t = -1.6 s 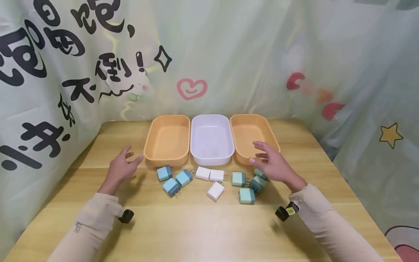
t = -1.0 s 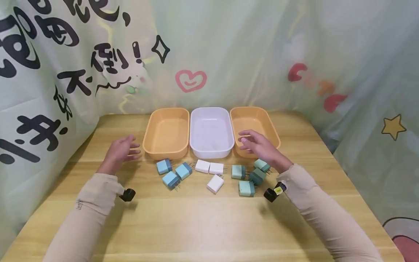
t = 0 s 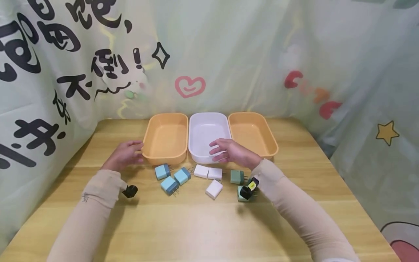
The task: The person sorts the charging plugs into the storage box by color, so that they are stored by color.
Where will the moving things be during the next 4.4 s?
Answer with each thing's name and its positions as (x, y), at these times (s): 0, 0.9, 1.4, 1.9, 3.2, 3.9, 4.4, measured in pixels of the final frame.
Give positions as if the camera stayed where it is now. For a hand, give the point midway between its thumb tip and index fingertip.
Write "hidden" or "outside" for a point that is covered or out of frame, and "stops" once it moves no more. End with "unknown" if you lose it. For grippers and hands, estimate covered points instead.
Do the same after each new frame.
right hand: (216, 145) (200, 155) (193, 159) (187, 162) (182, 174) (183, 178) (183, 174)

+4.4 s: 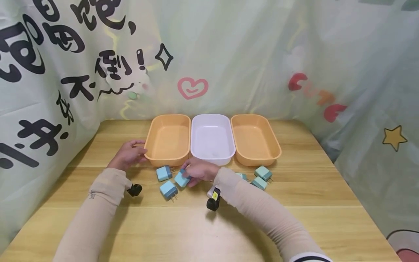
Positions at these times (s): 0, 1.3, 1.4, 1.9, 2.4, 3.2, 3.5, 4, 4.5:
blue charging plug: (183, 178) (177, 161) (176, 160) (175, 151) (173, 145) (171, 143) (171, 142) (170, 143) (168, 146)
right hand: (184, 175) (179, 157) (179, 155) (178, 147) (176, 141) (177, 133) stops

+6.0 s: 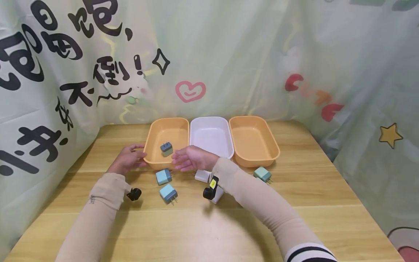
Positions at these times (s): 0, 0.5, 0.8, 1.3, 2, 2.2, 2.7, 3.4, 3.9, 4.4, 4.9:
blue charging plug: (168, 193) (168, 193) (168, 193) (168, 193) (169, 194) (169, 193) (171, 195) (168, 197) (170, 198) (172, 191) (171, 184)
right hand: (176, 156) (173, 169) (173, 179) (171, 187) (172, 190) (172, 192) (174, 194) (171, 198) (171, 199) (172, 190) (170, 182)

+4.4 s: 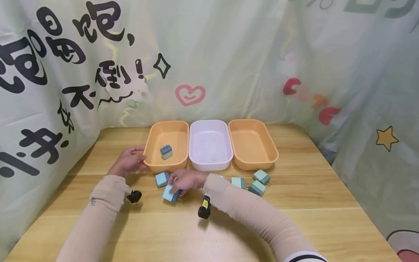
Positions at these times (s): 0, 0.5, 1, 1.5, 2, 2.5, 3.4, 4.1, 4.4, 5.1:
blue charging plug: (172, 194) (171, 186) (172, 177) (171, 167) (172, 160) (171, 155) (174, 146) (175, 143) (174, 143) (173, 139)
right hand: (172, 192) (169, 184) (171, 174) (170, 165) (172, 156) (173, 150) (179, 137) (181, 134) (182, 133) (184, 132)

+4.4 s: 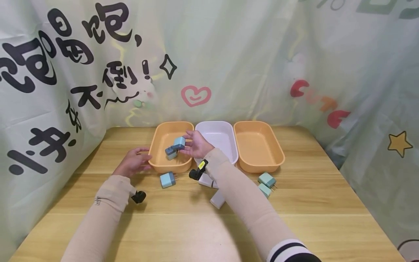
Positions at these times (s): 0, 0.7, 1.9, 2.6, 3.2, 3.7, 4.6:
right hand: (187, 134) (189, 133) (191, 138) (188, 145) (181, 155) (175, 167) (168, 175)

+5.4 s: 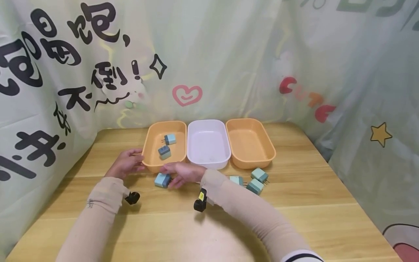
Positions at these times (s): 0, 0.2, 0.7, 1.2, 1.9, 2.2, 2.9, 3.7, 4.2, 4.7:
blue charging plug: (162, 180) (163, 180) (163, 187) (163, 187) (164, 189) (166, 188) (163, 183) (162, 167) (165, 158) (170, 150)
right hand: (165, 170) (163, 170) (163, 174) (164, 186) (166, 191) (166, 188) (163, 182) (161, 165) (166, 154) (172, 145)

